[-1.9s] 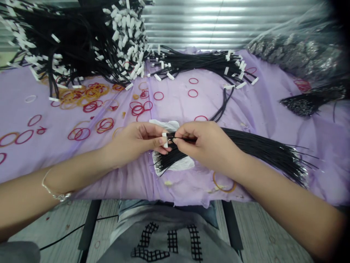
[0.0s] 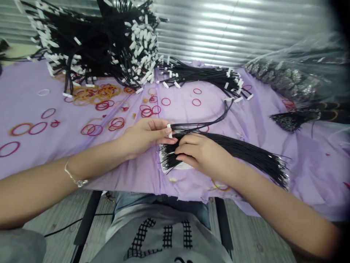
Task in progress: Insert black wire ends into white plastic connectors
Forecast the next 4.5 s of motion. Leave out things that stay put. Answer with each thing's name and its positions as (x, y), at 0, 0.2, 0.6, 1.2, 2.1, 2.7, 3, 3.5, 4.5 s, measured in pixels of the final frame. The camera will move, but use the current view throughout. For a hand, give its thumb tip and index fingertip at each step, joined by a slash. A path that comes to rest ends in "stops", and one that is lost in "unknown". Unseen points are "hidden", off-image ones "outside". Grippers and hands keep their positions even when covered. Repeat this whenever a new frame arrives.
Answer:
right hand: (178, 156)/(176, 155) (178, 155)/(176, 157) (181, 151)/(175, 151) (191, 147)/(192, 151) (194, 142)/(194, 146) (194, 143)/(193, 148) (189, 142)/(189, 147) (188, 142)/(186, 147) (185, 141)/(184, 146)

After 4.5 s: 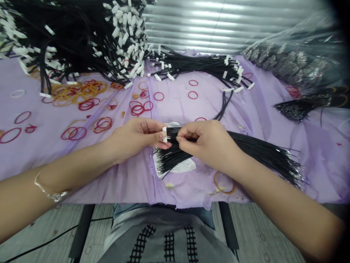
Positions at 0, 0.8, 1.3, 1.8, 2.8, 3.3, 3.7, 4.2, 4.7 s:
white plastic connector with black wires: (165, 134) (165, 135) (165, 135) (161, 128) (159, 126) (158, 129) (158, 125) (157, 134) (157, 137)
left hand: (173, 137)/(175, 136) (172, 137)/(175, 137) (171, 138)/(174, 136) (167, 130)/(168, 130) (161, 132)/(166, 119) (163, 135)/(167, 124) (165, 132)/(167, 121) (163, 138)/(168, 132) (163, 141)/(167, 136)
right hand: (181, 141)/(180, 146) (181, 140)/(180, 146) (177, 138)/(179, 147) (181, 136)/(181, 121) (176, 145)/(176, 144) (179, 146)/(178, 147) (178, 145)/(175, 148) (181, 141)/(181, 147) (181, 141)/(180, 148)

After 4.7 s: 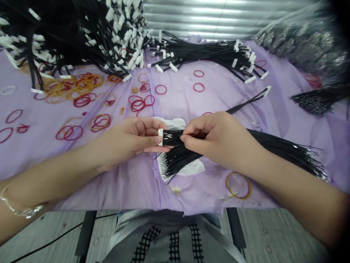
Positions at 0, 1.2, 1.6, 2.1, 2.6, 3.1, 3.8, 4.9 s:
single black wire: (181, 137) (179, 139) (180, 139) (177, 140) (177, 141) (177, 142) (175, 137) (173, 137)
left hand: (167, 141)/(172, 134) (167, 142)/(174, 133) (167, 142)/(174, 133) (166, 145)/(175, 134) (168, 143)/(175, 135) (167, 145)/(176, 135) (168, 143)/(176, 131) (168, 144)/(178, 131)
right hand: (187, 140)/(186, 148) (186, 142)/(186, 150) (184, 140)/(186, 149) (184, 143)/(183, 151) (184, 143)/(183, 152) (186, 143)/(183, 153) (181, 139)/(179, 148) (178, 137)/(180, 144)

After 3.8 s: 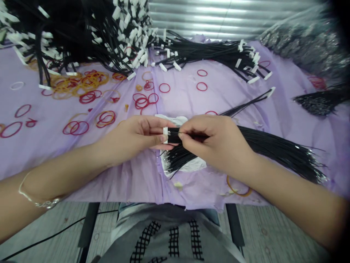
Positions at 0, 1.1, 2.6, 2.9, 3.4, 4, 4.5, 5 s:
white plastic connector with black wires: (166, 135) (165, 135) (171, 143) (168, 139) stops
left hand: (172, 140)/(180, 128) (171, 141)/(181, 128) (175, 148)/(184, 138) (171, 141)/(183, 132) (172, 143)/(183, 133) (173, 140)/(181, 133) (177, 144)/(182, 134) (176, 143)/(177, 129)
right hand: (185, 136)/(182, 144) (181, 134)/(183, 140) (182, 142)/(183, 148) (190, 137)/(183, 139) (190, 138)/(186, 144) (192, 138)/(181, 141) (189, 135)/(181, 137) (193, 124)/(188, 129)

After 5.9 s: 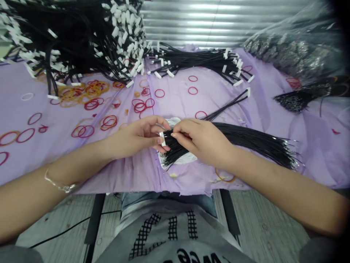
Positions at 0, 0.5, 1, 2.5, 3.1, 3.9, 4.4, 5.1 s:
white plastic connector with black wires: (162, 139) (163, 140) (163, 141) (164, 141) (165, 142) (163, 141) (162, 135) (158, 131)
left hand: (168, 142)/(169, 130) (170, 144)/(171, 133) (170, 143)/(170, 132) (169, 145)/(171, 134) (171, 145)/(172, 133) (166, 144)/(168, 134) (165, 138)/(166, 126) (164, 131)/(167, 125)
right hand: (174, 135)/(174, 136) (173, 139)/(172, 141) (179, 138)/(179, 140) (178, 139)/(178, 144) (178, 136)/(182, 144) (175, 135)/(171, 139) (176, 129)/(169, 128) (178, 148)/(173, 147)

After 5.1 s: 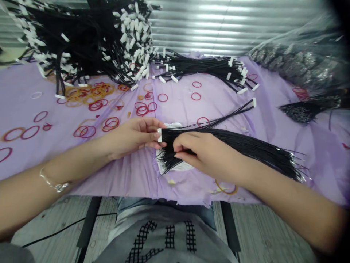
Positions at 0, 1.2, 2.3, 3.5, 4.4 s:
right hand: (179, 154)/(174, 152) (183, 142)/(181, 147) (178, 140)/(178, 146) (182, 141)/(180, 144) (179, 137)/(180, 143)

